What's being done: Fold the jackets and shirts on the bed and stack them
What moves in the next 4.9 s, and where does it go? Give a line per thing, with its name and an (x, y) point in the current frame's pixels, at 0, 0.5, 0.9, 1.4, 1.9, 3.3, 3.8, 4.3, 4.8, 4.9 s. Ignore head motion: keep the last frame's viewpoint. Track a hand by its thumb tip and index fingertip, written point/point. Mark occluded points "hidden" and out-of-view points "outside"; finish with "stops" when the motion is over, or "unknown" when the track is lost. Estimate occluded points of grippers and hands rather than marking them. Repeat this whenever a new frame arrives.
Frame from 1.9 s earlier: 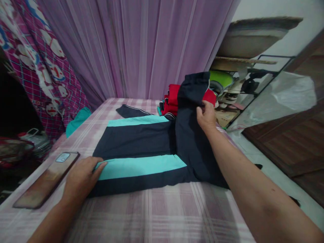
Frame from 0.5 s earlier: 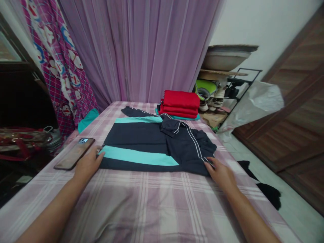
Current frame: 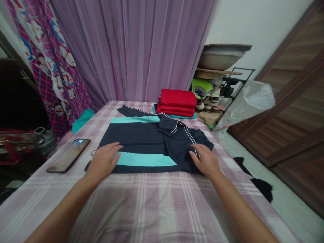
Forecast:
left hand: (118, 155)/(121, 148) (138, 148)/(139, 146) (174, 134)/(169, 126) (148, 106)/(149, 103) (111, 141)/(116, 136) (134, 153)/(130, 144) (126, 152)/(127, 146) (122, 154)/(120, 148) stops
right hand: (192, 152)/(190, 146) (185, 154)/(184, 146) (188, 153)/(188, 146) (196, 160)/(195, 147) (198, 159)/(195, 157) (156, 155)/(157, 146) (175, 156)/(174, 149) (176, 156)/(175, 150) (203, 150)/(199, 148) (206, 150)/(202, 149)

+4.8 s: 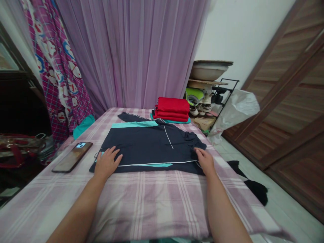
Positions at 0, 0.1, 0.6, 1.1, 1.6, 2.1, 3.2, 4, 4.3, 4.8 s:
left hand: (120, 155)/(120, 150) (120, 155)/(120, 150) (119, 155)/(119, 151) (113, 155)/(113, 151) (109, 155)/(108, 152) (135, 166)/(137, 158) (165, 158)/(162, 149) (156, 172)/(153, 154) stops
right hand: (196, 150)/(193, 149) (199, 150)/(195, 149) (196, 152)/(194, 154) (187, 153)/(189, 155) (189, 152)/(190, 153) (195, 157)/(190, 156) (176, 156)/(174, 150) (198, 154)/(200, 158) (198, 154)/(199, 154) (179, 142)/(179, 136)

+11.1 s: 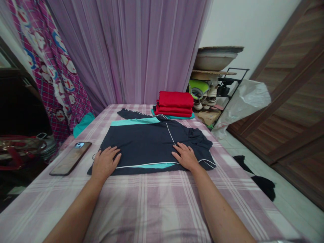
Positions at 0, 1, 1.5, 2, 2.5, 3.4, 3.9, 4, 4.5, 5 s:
navy jacket with turquoise panels: (152, 144) (152, 144) (152, 144) (150, 146) (148, 148) (151, 149) (151, 152) (151, 151) (153, 150) (154, 150)
left hand: (120, 154)/(121, 151) (119, 155)/(120, 151) (119, 156)/(120, 151) (117, 138)/(117, 138) (120, 125)/(120, 121) (111, 125)/(111, 124) (114, 138)/(114, 140) (123, 132)/(125, 132) (160, 130)/(162, 131) (149, 140)/(151, 137)
right hand: (173, 152)/(173, 146) (173, 153)/(172, 146) (175, 152)/(172, 150) (171, 119)/(170, 118) (163, 114)/(163, 115) (179, 130)/(178, 130) (180, 141)/(178, 136) (180, 143)/(175, 138) (181, 145)/(174, 142) (184, 146)/(176, 141)

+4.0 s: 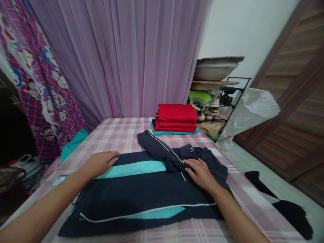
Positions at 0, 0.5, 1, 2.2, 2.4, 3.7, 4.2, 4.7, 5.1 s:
left hand: (117, 158)/(119, 157) (162, 151)/(164, 152) (149, 168)/(151, 163) (117, 160)/(117, 153) (116, 163)/(115, 155) (117, 158)/(118, 152) (123, 165)/(121, 154) stops
right hand: (187, 169)/(181, 162) (189, 172)/(179, 167) (193, 173)/(182, 165) (189, 146)/(191, 144) (194, 150)/(192, 146) (182, 140)/(182, 135) (174, 153)/(173, 147) (181, 152)/(180, 146) (184, 183)/(177, 166)

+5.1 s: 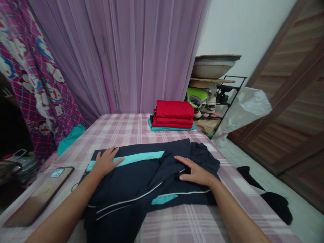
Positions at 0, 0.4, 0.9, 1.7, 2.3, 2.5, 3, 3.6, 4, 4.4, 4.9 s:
left hand: (121, 158)/(119, 149) (123, 213)/(129, 200) (108, 183)/(107, 183) (131, 161)/(130, 157) (157, 175)/(160, 174) (160, 185)/(163, 176) (124, 163)/(121, 153) (126, 163)/(122, 153) unknown
right hand: (179, 175)/(173, 159) (181, 169)/(174, 163) (184, 164)/(178, 163) (176, 151)/(177, 153) (175, 141)/(176, 144) (180, 149)/(178, 147) (159, 161)/(159, 152) (151, 156)/(152, 149) (173, 146)/(177, 142) (153, 159)/(156, 151) (154, 175)/(155, 163)

